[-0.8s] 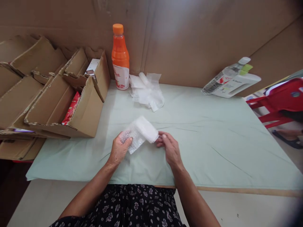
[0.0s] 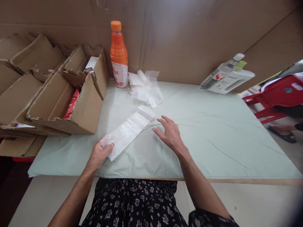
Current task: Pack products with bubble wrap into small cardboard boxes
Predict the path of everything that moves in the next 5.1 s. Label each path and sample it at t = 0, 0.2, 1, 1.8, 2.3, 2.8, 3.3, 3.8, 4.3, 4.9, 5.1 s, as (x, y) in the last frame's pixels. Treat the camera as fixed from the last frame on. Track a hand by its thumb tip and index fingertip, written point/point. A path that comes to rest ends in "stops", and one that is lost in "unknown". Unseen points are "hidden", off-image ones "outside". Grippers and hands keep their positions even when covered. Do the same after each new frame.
bubble wrap strip: (128, 132) (126, 132) (146, 137) (155, 139) (140, 137) (142, 139) (142, 142) stops
cardboard box with red snack packets: (69, 105) (69, 105) (69, 105) (69, 105) (69, 105) (69, 105) (69, 105) (69, 105) (71, 104) (140, 99) (155, 92)
left hand: (114, 143)/(113, 139) (111, 146)/(109, 140) (124, 142)/(126, 138) (146, 155)/(149, 151) (131, 138)/(131, 128) (127, 149)/(130, 145) (128, 134)/(132, 133) (91, 138)/(66, 132) (90, 133)/(70, 130) (126, 119)/(120, 111) (137, 107)/(133, 98)
right hand: (156, 126)/(158, 119) (147, 113)/(147, 108) (148, 143)/(147, 135) (184, 141)/(193, 132) (145, 143)/(145, 135) (155, 136)/(156, 127) (158, 153)/(157, 150) (128, 104)/(125, 100) (99, 97)/(96, 90) (157, 108)/(160, 105) (168, 102)/(172, 99)

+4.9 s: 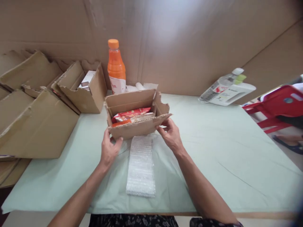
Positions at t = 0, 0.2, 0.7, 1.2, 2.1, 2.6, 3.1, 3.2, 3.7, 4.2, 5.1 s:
bubble wrap strip: (141, 166) (141, 166) (141, 166) (141, 166) (145, 156) (149, 155) (147, 161) (148, 161) (147, 157) (146, 163) (147, 157)
cardboard box with red snack packets: (136, 115) (153, 107) (150, 97) stops
left hand: (121, 137)/(115, 127) (134, 123)/(130, 113) (128, 122)/(122, 112) (130, 109)/(129, 101) (136, 161)/(140, 150) (148, 209)/(162, 208) (134, 196)/(151, 190) (131, 197)/(150, 188) (137, 180)/(137, 164) (139, 198)/(143, 184) (141, 184)/(145, 175)
right hand: (156, 125)/(158, 121) (168, 118)/(171, 114) (163, 120)/(166, 114) (160, 113)/(162, 110) (146, 130)/(145, 130) (145, 123)/(145, 123) (175, 187)/(162, 180) (170, 195)/(159, 193) (170, 195)/(166, 186) (158, 193)/(151, 190) (152, 180)/(147, 176)

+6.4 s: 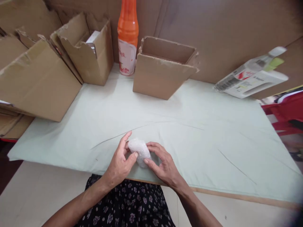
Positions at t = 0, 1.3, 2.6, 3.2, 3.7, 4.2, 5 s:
bubble wrap strip: (140, 151) hidden hidden (173, 118) hidden hidden hidden
cardboard box with red snack packets: (163, 68) (156, 105) (153, 100) (182, 103) (276, 112) outside hidden
left hand: (138, 151)/(130, 132) (131, 128)/(144, 126) (122, 122)/(114, 112) (142, 144)/(139, 125) (179, 131)/(178, 114) (191, 120)/(190, 113) (176, 154)/(185, 148)

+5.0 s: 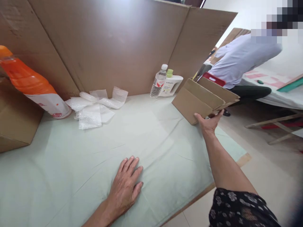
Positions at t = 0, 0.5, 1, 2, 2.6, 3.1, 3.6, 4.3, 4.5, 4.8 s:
cardboard box with white product carton: (17, 115) (17, 115) (17, 115) (12, 110) (8, 120) (47, 134) (82, 146) (77, 147) (76, 145) (69, 142)
bubble wrap strip: (116, 99) (116, 99) (116, 99) (116, 99) (116, 99) (116, 99) (116, 99) (109, 97) (121, 120) (121, 120)
left hand: (136, 180)/(142, 168) (138, 181)/(143, 168) (118, 182)/(122, 171) outside outside unknown

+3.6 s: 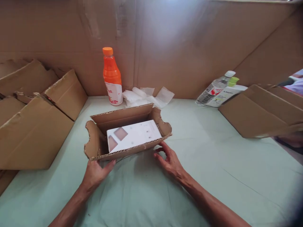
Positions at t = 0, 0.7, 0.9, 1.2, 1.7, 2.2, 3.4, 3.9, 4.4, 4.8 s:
cardboard box with white product carton: (128, 134) (123, 133) (125, 131) (123, 127) (136, 110) (134, 103) stops
bubble wrap strip: (162, 98) (162, 97) (182, 120) (182, 120) (182, 120) (182, 120) (134, 154) (125, 156) (124, 150) (123, 159)
left hand: (113, 157)/(107, 151) (120, 151)/(113, 145) (120, 151)/(112, 145) (116, 153)/(106, 146) (124, 127)/(119, 121) (121, 121)/(118, 114) (127, 137)/(127, 130) (119, 168)/(118, 150) (116, 163)/(113, 147) (113, 174)/(119, 158)
right hand: (153, 154)/(151, 140) (169, 109)/(165, 105) (193, 124)/(189, 124) (170, 150)/(167, 134) (156, 122)/(154, 117) (160, 123)/(157, 114) (148, 200)/(143, 206) (131, 157)/(124, 145) (129, 181)/(124, 171) (135, 171)/(130, 167)

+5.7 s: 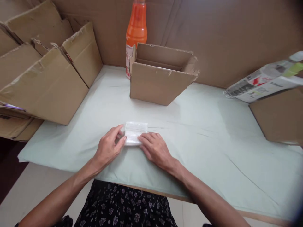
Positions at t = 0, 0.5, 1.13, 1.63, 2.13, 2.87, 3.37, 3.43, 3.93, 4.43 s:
cardboard box with white product carton: (162, 74) (162, 74) (165, 79) (156, 116) (152, 118) (155, 114) (112, 101) (115, 102) (201, 132) (254, 158)
bubble wrap strip: (135, 134) (141, 148) (200, 130) (174, 96) (125, 112) (121, 113) (91, 105) (97, 106) (167, 120) (216, 125)
left hand: (125, 137)/(124, 127) (134, 144)/(130, 125) (147, 85)/(164, 72) (118, 132)/(126, 124) (116, 130)/(123, 127) (114, 128)/(111, 118) (104, 127)/(97, 117) (109, 129)/(103, 118) (162, 138)/(157, 127) (199, 152)/(201, 133)
right hand: (141, 145)/(138, 141) (147, 150)/(142, 143) (210, 135)/(207, 131) (185, 92)/(177, 87) (119, 101)/(124, 104) (224, 95)/(217, 92) (150, 126)/(156, 107) (158, 128)/(163, 110) (213, 170)/(222, 147) (262, 189)/(275, 186)

